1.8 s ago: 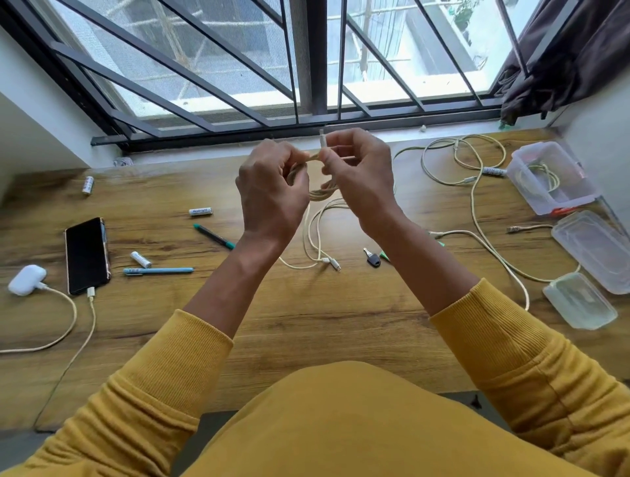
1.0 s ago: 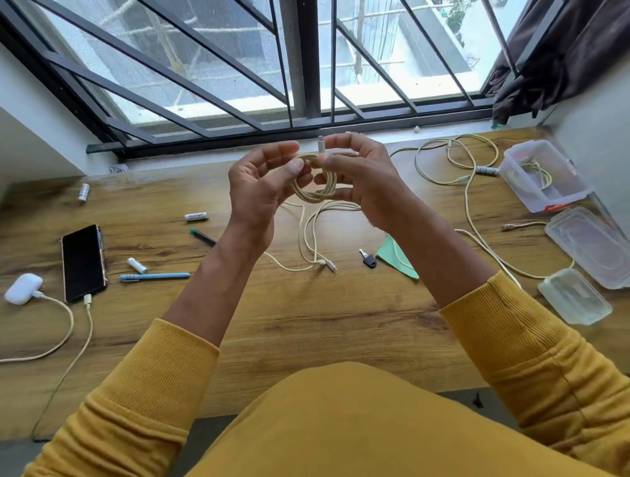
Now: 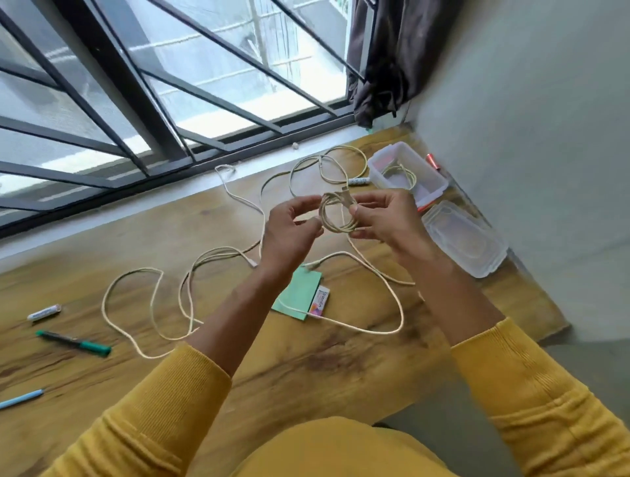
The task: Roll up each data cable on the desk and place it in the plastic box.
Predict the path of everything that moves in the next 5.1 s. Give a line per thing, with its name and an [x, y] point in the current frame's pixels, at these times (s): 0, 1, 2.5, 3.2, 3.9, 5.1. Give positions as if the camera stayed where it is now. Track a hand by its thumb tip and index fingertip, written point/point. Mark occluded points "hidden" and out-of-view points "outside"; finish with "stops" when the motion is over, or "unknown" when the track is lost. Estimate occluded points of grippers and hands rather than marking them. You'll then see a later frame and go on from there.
beige data cable: [338, 211] [406, 184] stops
white data cable: [369, 270] [369, 270] [369, 270] [369, 270] [369, 270] [178, 270]
left hand: [322, 221]/[323, 201] [406, 197]/[401, 185] [325, 247]/[327, 226] [198, 357]/[203, 333] [205, 302]/[212, 289] [87, 305]/[109, 327]
right hand: [351, 210]/[349, 202] [423, 177]/[420, 172] [350, 219]/[345, 209] [255, 301]/[260, 279] [236, 274]/[241, 277] [229, 245]/[237, 252]

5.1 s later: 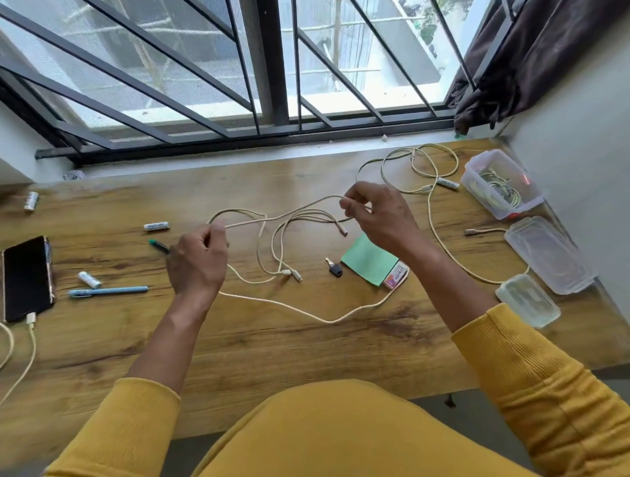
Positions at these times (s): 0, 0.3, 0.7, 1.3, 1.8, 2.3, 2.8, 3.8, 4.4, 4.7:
white data cable: [281, 216] [290, 203] [294, 191] [340, 224] [322, 227] [316, 211] [330, 188] [322, 201] [344, 176] [338, 191]
left hand: [217, 220]/[224, 245] [281, 216]/[280, 194] [275, 186]/[280, 194] [339, 249]/[346, 251] [321, 219]/[316, 233] [284, 182]/[285, 209] [326, 232]/[333, 247] [297, 172]/[302, 197] [334, 229]/[343, 240] [324, 219]/[308, 243]
right hand: [345, 199]/[347, 208] [317, 201]/[314, 216] [312, 200]/[306, 219] [353, 165]/[339, 143] [317, 213]/[310, 231] [316, 209]/[320, 239] [331, 155]/[304, 162] [319, 199]/[319, 223] [343, 160]/[321, 153] [332, 201]/[323, 203]

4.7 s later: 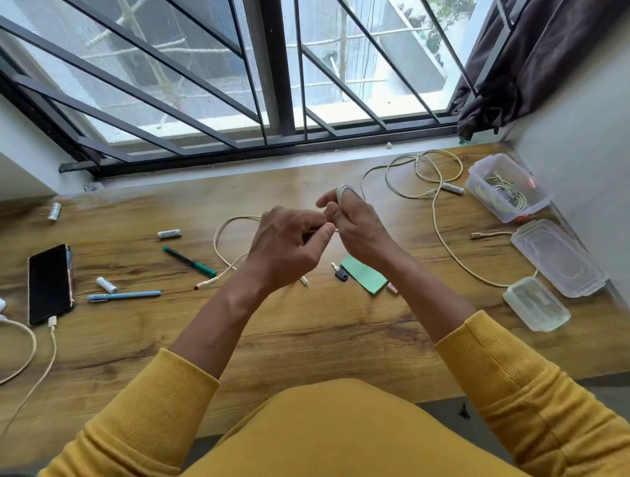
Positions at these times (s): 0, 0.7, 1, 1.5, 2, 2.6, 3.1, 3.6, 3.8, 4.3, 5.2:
white data cable: [343, 197] [329, 215] [335, 187] [365, 184] [323, 218] [335, 211] [343, 218] [335, 236] [317, 207] [301, 197] [301, 210]
left hand: [327, 223]/[312, 246] [317, 196]/[303, 222] [318, 206]/[322, 238] [343, 222]/[346, 245] [315, 191]/[313, 216] [322, 208]/[326, 206] [326, 229]/[329, 227] [324, 234]/[323, 236] [307, 213]/[308, 218] [303, 217]/[305, 213] [273, 190]/[297, 200]
right hand: [335, 206]/[327, 208] [329, 212]/[351, 242] [349, 162]/[338, 186] [354, 187]/[344, 177] [324, 214]/[330, 253] [342, 185]/[353, 213] [332, 191]/[350, 231] [330, 201]/[330, 221] [350, 182]/[323, 204] [314, 205]/[306, 209] [312, 200]/[312, 183]

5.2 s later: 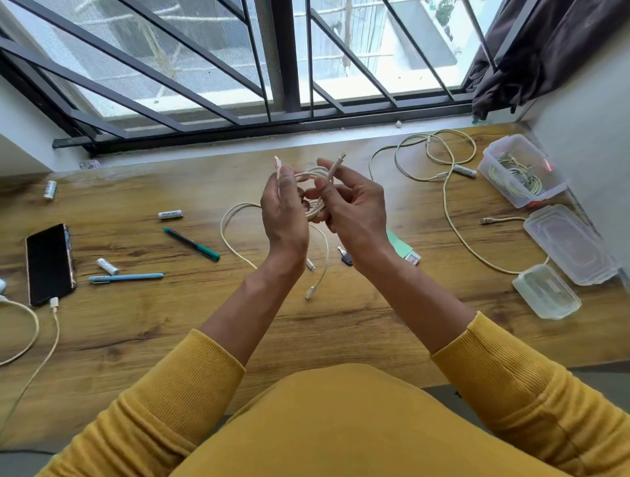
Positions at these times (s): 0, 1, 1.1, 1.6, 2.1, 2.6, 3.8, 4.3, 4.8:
white data cable: [310, 192] [305, 191] [305, 188] [303, 169] [299, 174] [303, 186] [305, 180] [319, 185] [311, 183]
left hand: [281, 170]/[305, 181] [294, 160]/[301, 189] [287, 160]/[304, 185] [275, 141]/[297, 176] [271, 150]/[296, 177] [288, 166]/[305, 177] [271, 148]/[291, 184] [303, 154]/[312, 181] [288, 152]/[298, 180]
right hand: [322, 181]/[322, 163] [327, 178]/[307, 185] [332, 175]/[311, 178] [312, 189]/[306, 187] [303, 188]/[302, 179] [307, 192]/[305, 170] [336, 170]/[334, 179] [327, 183]/[318, 185] [321, 185]/[316, 193]

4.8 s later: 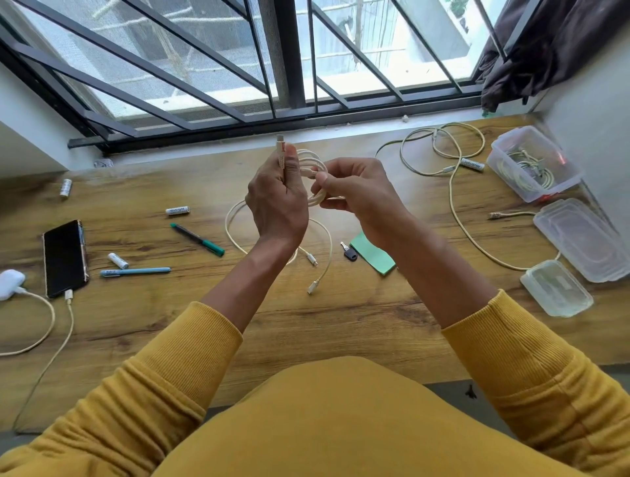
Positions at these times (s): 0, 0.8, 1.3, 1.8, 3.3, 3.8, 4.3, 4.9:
white data cable: [309, 177] [313, 165] [329, 151] [312, 171] [337, 159] [327, 160] [320, 161] [320, 173]
left hand: [286, 146]/[296, 174] [294, 143]/[313, 174] [306, 166]/[313, 174] [312, 178]/[316, 175] [324, 188]/[321, 172] [324, 157]/[307, 148] [283, 167]/[285, 167] [304, 183]/[306, 177]
right hand: [320, 179]/[315, 188] [330, 155]/[319, 168] [350, 150]/[335, 158] [334, 160]/[322, 173] [357, 152]/[340, 163] [344, 153]/[329, 169] [336, 157]/[323, 171] [336, 160]/[324, 177]

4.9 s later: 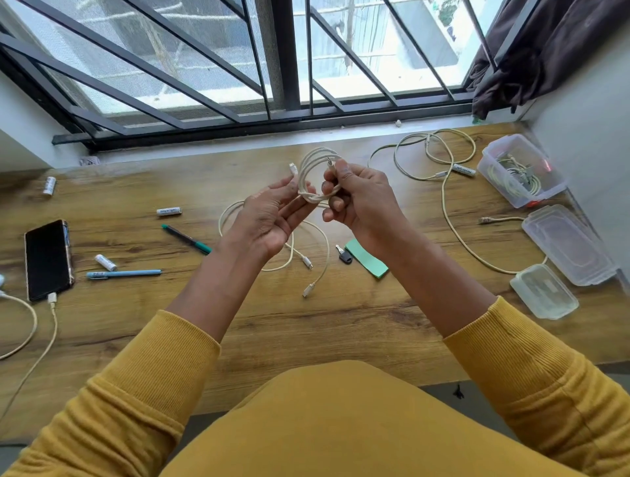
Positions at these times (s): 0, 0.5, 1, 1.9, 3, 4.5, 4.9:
white data cable: [318, 176] [322, 173] [324, 174] [317, 175] [373, 191] [405, 173] [401, 175]
left hand: [302, 186]/[304, 180] [308, 183]/[319, 179] [313, 180]/[316, 186] [297, 163]/[303, 172] [359, 178]/[369, 178] [386, 168]/[394, 160] [386, 174]/[388, 165]
right hand: [335, 164]/[323, 180] [342, 161]/[326, 178] [340, 162]/[328, 177] [335, 169]/[322, 177] [388, 181]/[385, 179] [415, 181]/[408, 183] [413, 185]/[408, 183]

